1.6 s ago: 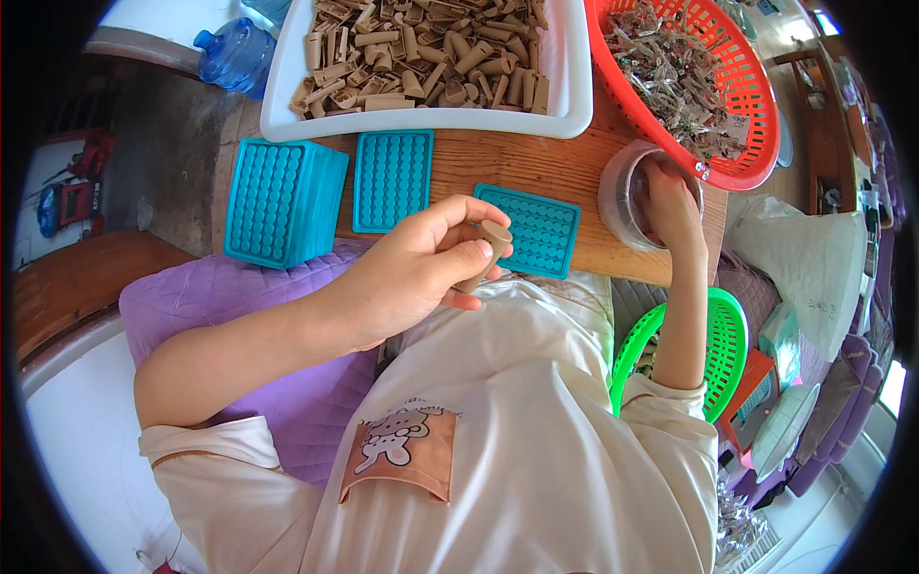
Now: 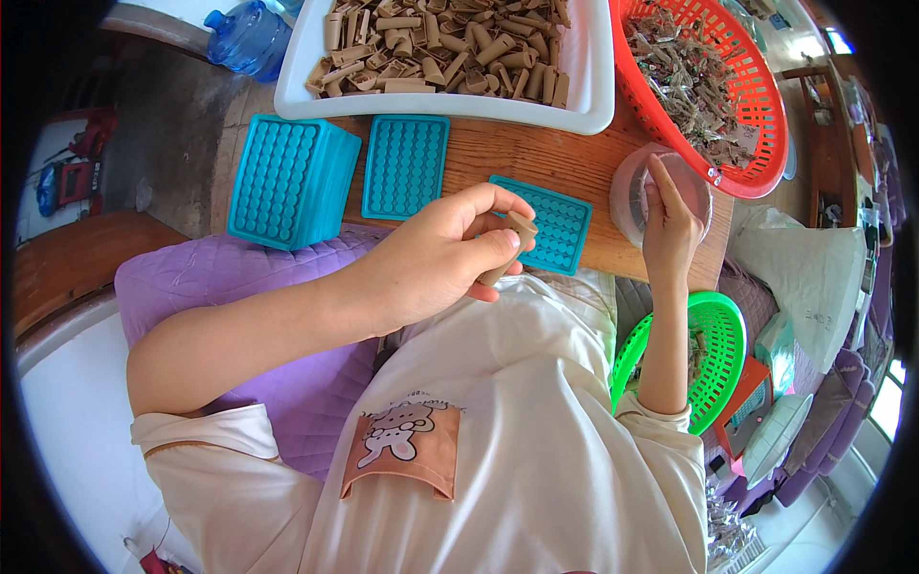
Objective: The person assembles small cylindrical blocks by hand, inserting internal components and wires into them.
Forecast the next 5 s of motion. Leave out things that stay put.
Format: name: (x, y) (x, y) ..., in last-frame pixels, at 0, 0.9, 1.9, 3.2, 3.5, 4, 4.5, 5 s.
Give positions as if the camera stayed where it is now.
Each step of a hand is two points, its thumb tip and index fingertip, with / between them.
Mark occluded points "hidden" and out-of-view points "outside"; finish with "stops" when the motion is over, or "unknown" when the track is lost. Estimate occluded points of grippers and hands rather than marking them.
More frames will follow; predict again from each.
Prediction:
tan cork-shaped cylinder with wire: hidden (511, 247) (513, 225) (514, 214) (509, 221) (506, 207) (518, 185) (589, 246)
small clear plastic tab: hidden hidden (630, 196) (541, 193) (532, 193) (529, 184) (548, 168) (588, 297)
right hand: (657, 186)/(658, 161) (651, 189)/(646, 177) (639, 196)/(641, 188) (548, 185)/(555, 183) (534, 188)/(543, 186) (527, 179)/(538, 180) (593, 170)/(590, 156) (644, 235)/(555, 198)

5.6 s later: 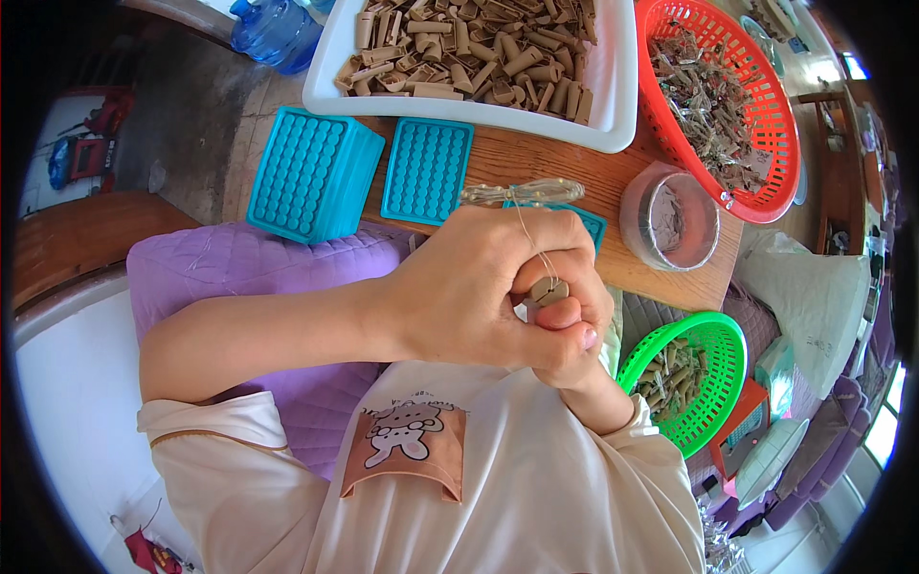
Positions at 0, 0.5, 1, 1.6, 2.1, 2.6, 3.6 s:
tan cork-shaped cylinder with wire: (549, 293) (553, 278) (684, 371) hidden hidden hidden hidden
small circuit board with bundled LED wire: hidden hidden hidden (759, 176) (852, 227) (759, 197) (591, 200)
left hand: (567, 342)/(575, 266) (576, 329)/(579, 259) (501, 368)/(505, 324) (484, 131)/(483, 115) (495, 7)/outside (482, 17)/(489, 11) (579, 228)/(579, 134)
right hand: (521, 304)/(515, 283) (533, 289)/(524, 270) (689, 374)/(697, 352) (750, 189)/(749, 166) (858, 243)/(856, 203) (751, 196)/(768, 191) (579, 222)/(604, 210)

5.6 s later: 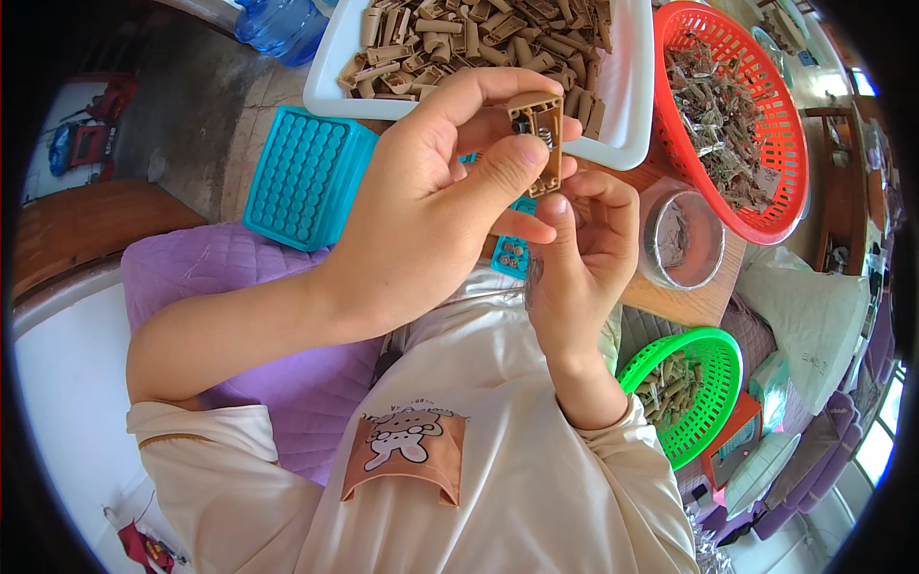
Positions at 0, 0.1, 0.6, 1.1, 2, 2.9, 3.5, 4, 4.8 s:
tan half-cylinder shell: (538, 141) (539, 142) (555, 158) (569, 195) (573, 230) (550, 224) (549, 237) (528, 207) (538, 229)
small circuit board with bundled LED wire: (531, 132) (532, 132) (545, 150) (560, 194) (566, 229) (542, 222) (544, 235) (524, 189) (533, 216)
silver button battery: (518, 250) (518, 250) (518, 250) (540, 249) (605, 249) (546, 236) hidden hidden hidden
silver button battery: (514, 263) (514, 263) (514, 263) hidden hidden hidden (557, 246) (535, 201) (543, 227)
left hand: (543, 139)/(547, 82) (538, 134)/(546, 79) (550, 167)/(563, 119) (556, 220)/(577, 181) (563, 260)/(577, 208) (540, 245)/(561, 222) (543, 257)/(561, 227) (528, 204)/(550, 191) (535, 230)/(557, 217)
right hand: (548, 206)/(576, 191) (545, 202)/(578, 185) (543, 212)/(591, 148) (542, 234)/(554, 168) (597, 244)/(630, 242) (529, 250)/(522, 224) (565, 250)/(605, 247) (539, 262)/(541, 238) (516, 269)/(518, 250)

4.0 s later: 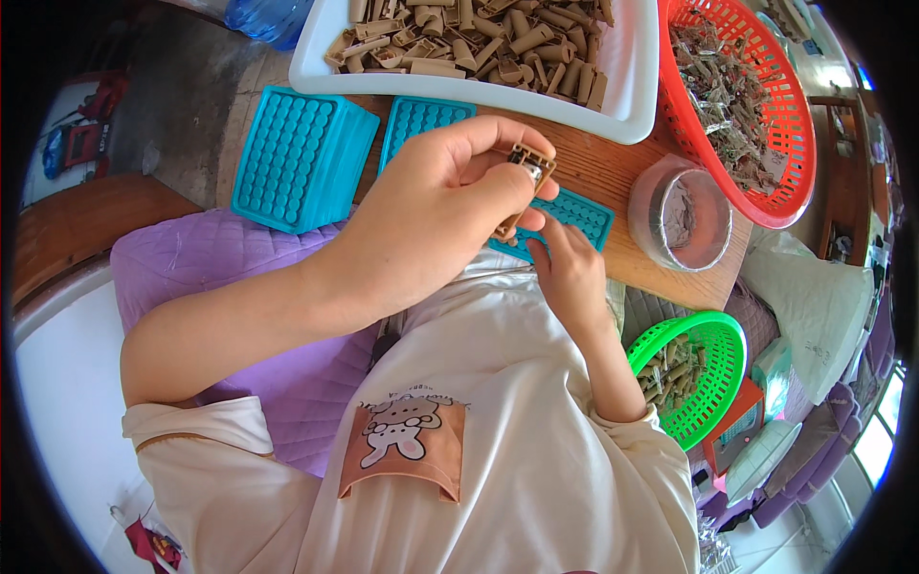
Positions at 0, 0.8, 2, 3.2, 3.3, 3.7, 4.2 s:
tan half-cylinder shell: (526, 181) (537, 204) (557, 253) (559, 258) (559, 262) (562, 261) (542, 187)
small circuit board with bundled LED wire: (521, 161) (531, 190) (552, 253) (554, 256) (554, 260) (558, 259) (547, 168)
silver button battery: (533, 172) (542, 201) hidden hidden hidden hidden hidden
tan half-cylinder shell: hidden hidden hidden (524, 45) (523, 47) (572, 59) (645, 87)
left hand: (525, 177)/(549, 163) (533, 205)/(557, 191) (538, 271)/(554, 248) (550, 281)/(563, 257) (551, 283)/(564, 259) (558, 285)/(570, 258) (538, 180)/(558, 149)
right hand: (539, 241)/(541, 216) (515, 249)/(517, 229) (562, 290)/(568, 180) (534, 21)/(533, 24) (528, 28)/(527, 27) (541, 34)/(523, 13) (662, 77)/(653, 79)

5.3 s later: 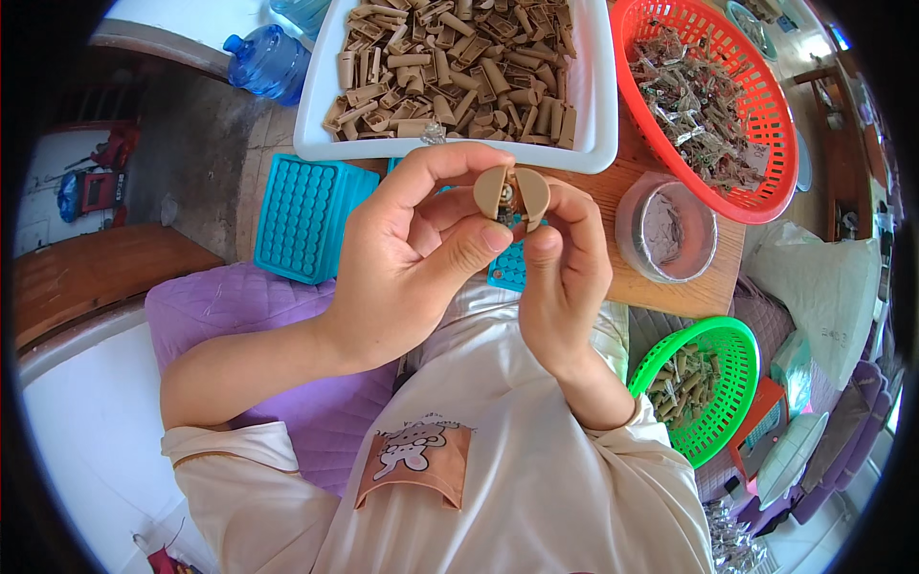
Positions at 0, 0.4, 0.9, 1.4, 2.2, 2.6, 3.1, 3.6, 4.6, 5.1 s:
tan half-cylinder shell: (491, 194) (495, 194) (524, 230) (534, 213) (527, 265) (523, 271) (517, 278) (511, 263) (500, 246) (512, 262)
small circuit board with bundled LED wire: (507, 197) (433, 139) (494, 159) (487, 180) hidden hidden (493, 314) (514, 334) (503, 331) (508, 270)
tan half-cylinder shell: (533, 197) (509, 211) (523, 250) (536, 228) (535, 271) (530, 276) (526, 281) (521, 266) (512, 248) (522, 264)
small clear plastic tab: hidden hidden hidden hidden hidden hidden (679, 218) (588, 238) (524, 222) (539, 237)
left hand: (506, 235)/(500, 154) (516, 251)/(504, 166) (562, 298)/(543, 223) (537, 237)/(554, 190) (540, 266)/(548, 246) (535, 268)/(546, 253) (526, 247)/(540, 253) (510, 223)/(536, 246) (503, 211)/(524, 244) (520, 240)/(530, 238)
right hand: (531, 225)/(528, 200) (480, 230)/(506, 203) (459, 262)/(467, 247) (486, 256)/(487, 244) (662, 219)/(651, 205) (660, 220)/(657, 205) (687, 217)/(685, 211) (606, 228)/(601, 220) (529, 221)/(530, 218) (545, 229)/(540, 223)

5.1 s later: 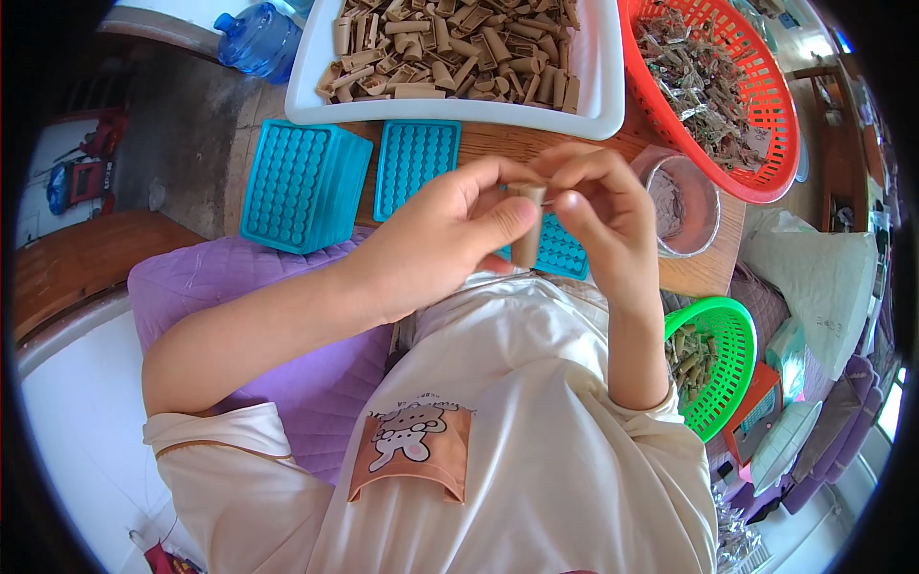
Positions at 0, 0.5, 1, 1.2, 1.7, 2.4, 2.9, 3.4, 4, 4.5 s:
tan half-cylinder shell: (521, 225) (589, 248) (580, 267) (586, 271) (702, 358) hidden hidden hidden hidden hidden
small circuit board with bundled LED wire: (520, 232) (529, 150) (639, 159) (612, 183) hidden hidden hidden hidden hidden hidden
tan half-cylinder shell: (533, 228) (601, 253) (579, 280) (586, 285) (705, 363) hidden hidden hidden hidden hidden
small clear plastic tab: (550, 201) (552, 245) (552, 295) (560, 300) hidden hidden hidden hidden hidden hidden
tan half-cylinder shell: hidden hidden hidden hidden hidden hidden (526, 79) (488, 228) (497, 258) (496, 256)
small circuit board with bundled LED wire: hidden hidden hidden hidden hidden hidden hidden hidden (805, 85) (786, 77)
left hand: (532, 202)/(540, 202) (552, 316)/(584, 292) (547, 317)/(535, 267) (541, 300)/(512, 270) (503, 240)/(525, 209) (512, 4)/(520, 2) (553, 84)/(545, 85) (518, 239)/(519, 241) (536, 278)/(533, 278) (542, 281)/(531, 271)
right hand: (557, 193)/(552, 186) (646, 249)/(569, 231) (598, 302)/(597, 248) (625, 311)/(607, 250) (706, 359)/(714, 335) (714, 67)/(713, 54) (734, 16)/(725, 11) (770, 129)/(766, 122) (805, 99)/(792, 76) (783, 88)/(772, 68)

